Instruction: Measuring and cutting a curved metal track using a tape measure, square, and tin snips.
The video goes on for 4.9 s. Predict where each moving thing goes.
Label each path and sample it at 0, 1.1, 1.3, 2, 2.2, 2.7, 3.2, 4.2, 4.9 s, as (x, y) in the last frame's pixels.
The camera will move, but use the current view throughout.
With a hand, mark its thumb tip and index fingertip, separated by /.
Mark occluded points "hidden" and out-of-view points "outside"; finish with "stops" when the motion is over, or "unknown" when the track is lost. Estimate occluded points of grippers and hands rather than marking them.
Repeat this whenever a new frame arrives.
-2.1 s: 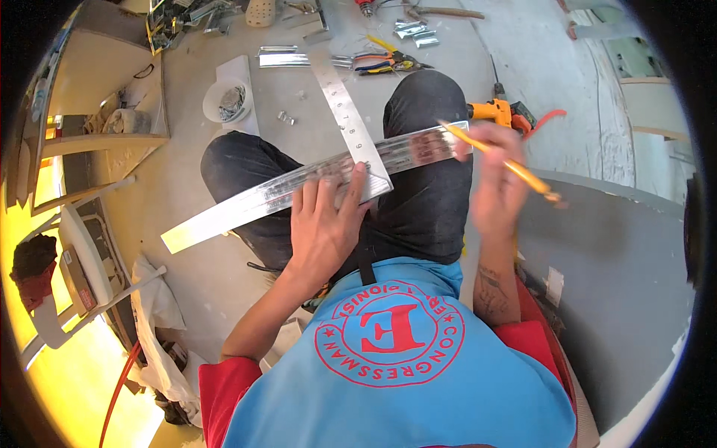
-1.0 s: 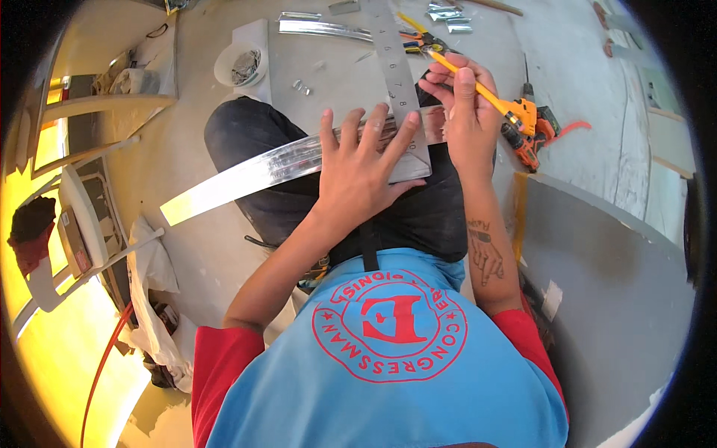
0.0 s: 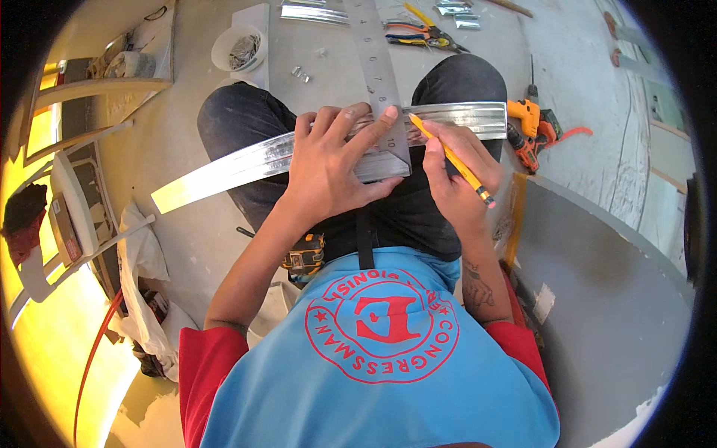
long shiny metal track: (330, 139) (319, 146) (320, 148) (338, 140) (334, 142) (340, 140) (337, 142) (337, 141) (355, 139)
steel try square: (381, 90) (381, 78) (396, 66) (458, 69) (458, 69) (464, 69) (457, 70) (455, 68) (428, 70)
yellow pencil: (450, 157) (469, 148) (484, 133) (527, 126) (525, 130) (524, 126) (519, 126) (521, 124) (549, 189)
left hand: (386, 177)/(397, 108) (389, 180)/(398, 111) (404, 176)/(414, 111) (439, 181)/(462, 120) (439, 183)/(463, 122) (447, 181)/(467, 121) (445, 180)/(462, 119) (445, 178)/(461, 117) (422, 175)/(447, 110)
right hand: (432, 138)/(430, 121) (453, 129)/(448, 113) (474, 116)/(470, 95) (518, 106)/(517, 90) (518, 109)/(519, 92) (513, 105)/(516, 91) (510, 104)/(510, 89) (511, 102)/(512, 89) (535, 159)/(542, 139)

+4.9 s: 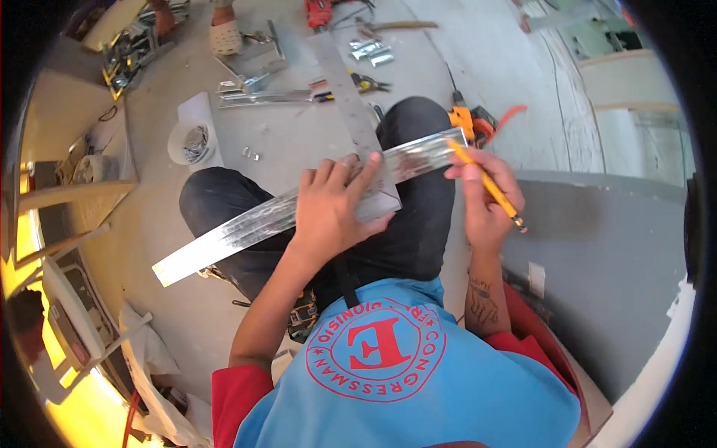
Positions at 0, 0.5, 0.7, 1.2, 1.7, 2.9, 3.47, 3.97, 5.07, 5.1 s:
long shiny metal track: (314, 202) (332, 201) (331, 198) (334, 199) (332, 199) (308, 207) (308, 200) (315, 193) (269, 87) (272, 84)
steel try square: (357, 123) (365, 129) (363, 126) (367, 128) (364, 125) (519, 148) hidden hidden hidden hidden
yellow pencil: (487, 184) (433, 193) (430, 189) (432, 191) (430, 204) (511, 215) hidden hidden hidden hidden
left hand: (380, 214)/(382, 152) (379, 217)/(388, 155) (380, 218)/(389, 155) (378, 219)/(390, 156) (377, 217)/(388, 156) (382, 205)/(365, 143) (380, 190)/(364, 143) (363, 187)/(351, 145) (350, 84)/(318, 23) (354, 79)/(322, 20)
right hand: (466, 164)/(466, 145) (420, 179)/(418, 166) (417, 176)/(416, 162) (417, 177)/(415, 164) (414, 184)/(412, 171) (498, 204)/(489, 214) (434, 184)/(429, 182) (429, 208)/(439, 203) (432, 232)/(445, 184) (421, 230)/(434, 179)

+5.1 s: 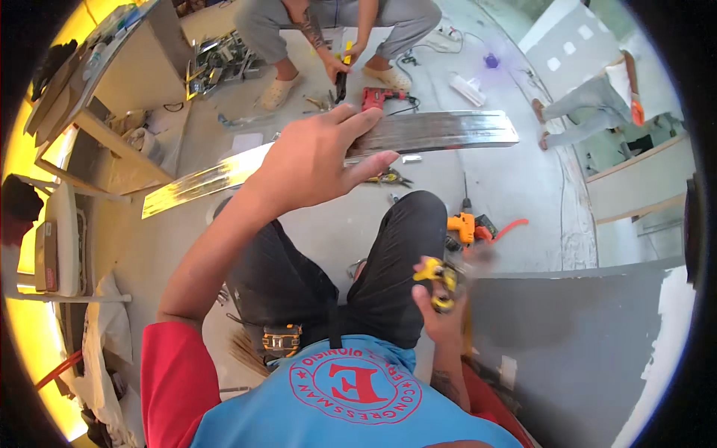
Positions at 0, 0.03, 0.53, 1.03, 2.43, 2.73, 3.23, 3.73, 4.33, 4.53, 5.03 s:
long shiny metal track: (334, 143) (338, 142) (334, 152) (338, 164) (347, 178) (365, 183) (340, 155) (230, 260) (259, 218) (264, 284) (204, 176)
yellow and black tin snips: (445, 280) (437, 274) (418, 228) (418, 232) (431, 238) (434, 237) (464, 233) (483, 239) (449, 224) (431, 226) (392, 239)
left hand: (386, 158)/(377, 112) (389, 155)/(380, 111) (398, 167)/(349, 155) (398, 183)/(378, 147) (408, 201)/(401, 150) (408, 211)/(397, 164) (384, 188)/(379, 122) (259, 281)/(270, 251) (229, 235)/(233, 244) (231, 255)/(234, 258) (184, 105)/(169, 83)
right hand: (417, 296)/(436, 261) (408, 291)/(428, 254) (385, 264)/(413, 224) (382, 268)/(413, 220) (400, 258)/(416, 237) (404, 252)/(424, 237) (430, 255)/(446, 246) (459, 255)/(462, 257) (431, 245)/(420, 236) (416, 252)/(406, 245) (381, 278)/(377, 248)

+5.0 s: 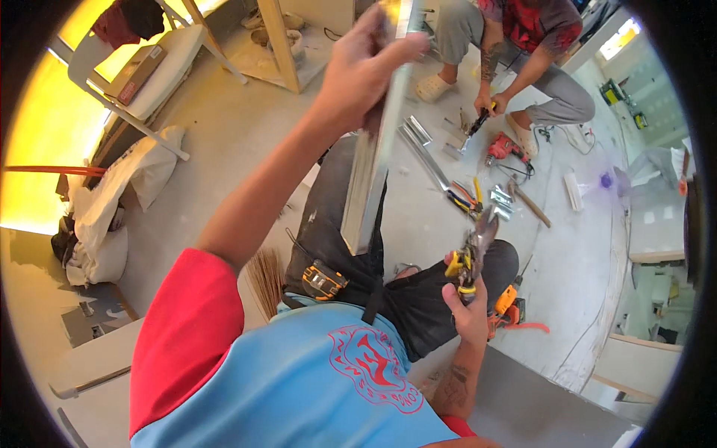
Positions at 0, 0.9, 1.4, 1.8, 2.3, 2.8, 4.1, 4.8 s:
long shiny metal track: (384, 101) (514, 199) (509, 202) (506, 214) (528, 199) (468, 182) (430, 210) (431, 218)
yellow and black tin snips: (472, 258) (463, 267) (458, 272) (455, 280) (455, 261) (450, 264) (427, 306) (430, 295)
left hand: (422, 41)/(401, 13) (567, 209)/(563, 179) (564, 212)/(559, 180) (559, 227)/(554, 199) (454, 232)/(477, 172) (402, 179)/(397, 150) (418, 224)/(410, 196) (421, 234)/(413, 203)

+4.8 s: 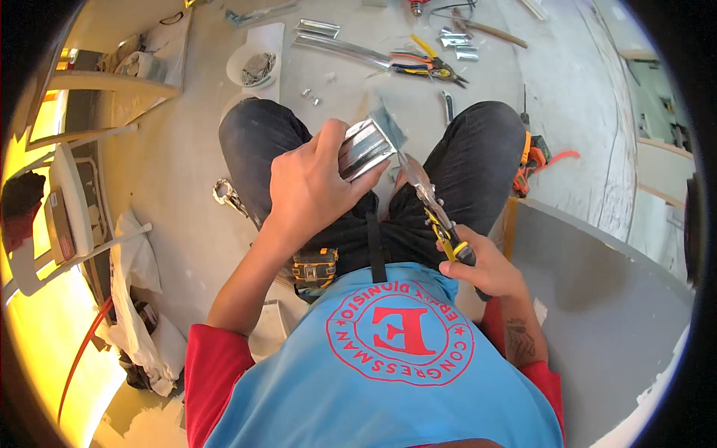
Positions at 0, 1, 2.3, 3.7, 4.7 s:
long shiny metal track: (379, 137) (395, 151) (402, 168) (506, 24) (377, 169)
yellow and black tin snips: (435, 211) (408, 217) (434, 224) (504, 219) (490, 225)
left hand: (379, 161)/(345, 136) (387, 185)/(363, 157) (405, 215)/(378, 173) (449, 33)/(486, 3) (346, 246)/(361, 211)
right hand: (440, 266)/(439, 242) (435, 256)/(444, 249) (431, 263)/(447, 257) (473, 210)/(484, 222) (451, 201)/(452, 205)

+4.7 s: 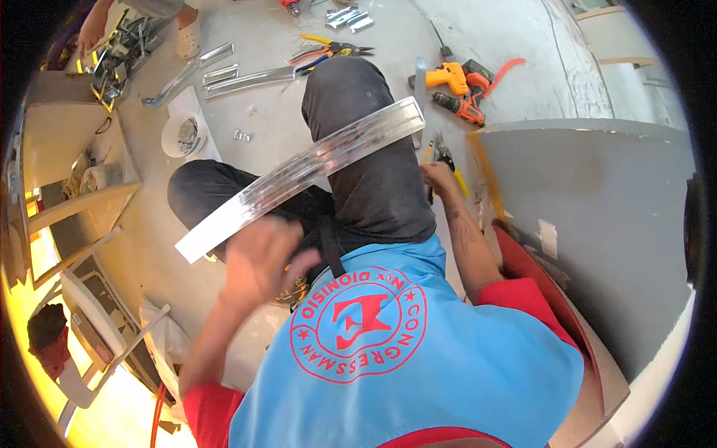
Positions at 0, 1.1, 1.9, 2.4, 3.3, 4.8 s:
long shiny metal track: (300, 170) (300, 170) (297, 180) (291, 185) stops
yellow pencil: (428, 155) (440, 153) (433, 112) (430, 117) (421, 140) (422, 131)
orange and black tape measure: (291, 290) (297, 246) (228, 250) (253, 225) stops
left hand: (305, 254)/(300, 219) (310, 248)/(295, 217) (238, 248)/(242, 213) (260, 231)/(262, 193) stops
right hand: (419, 164)/(423, 167) (413, 178)/(415, 173) (423, 121)/(428, 128) (419, 124)/(437, 139) (385, 139)/(377, 132) (387, 129)/(380, 122)

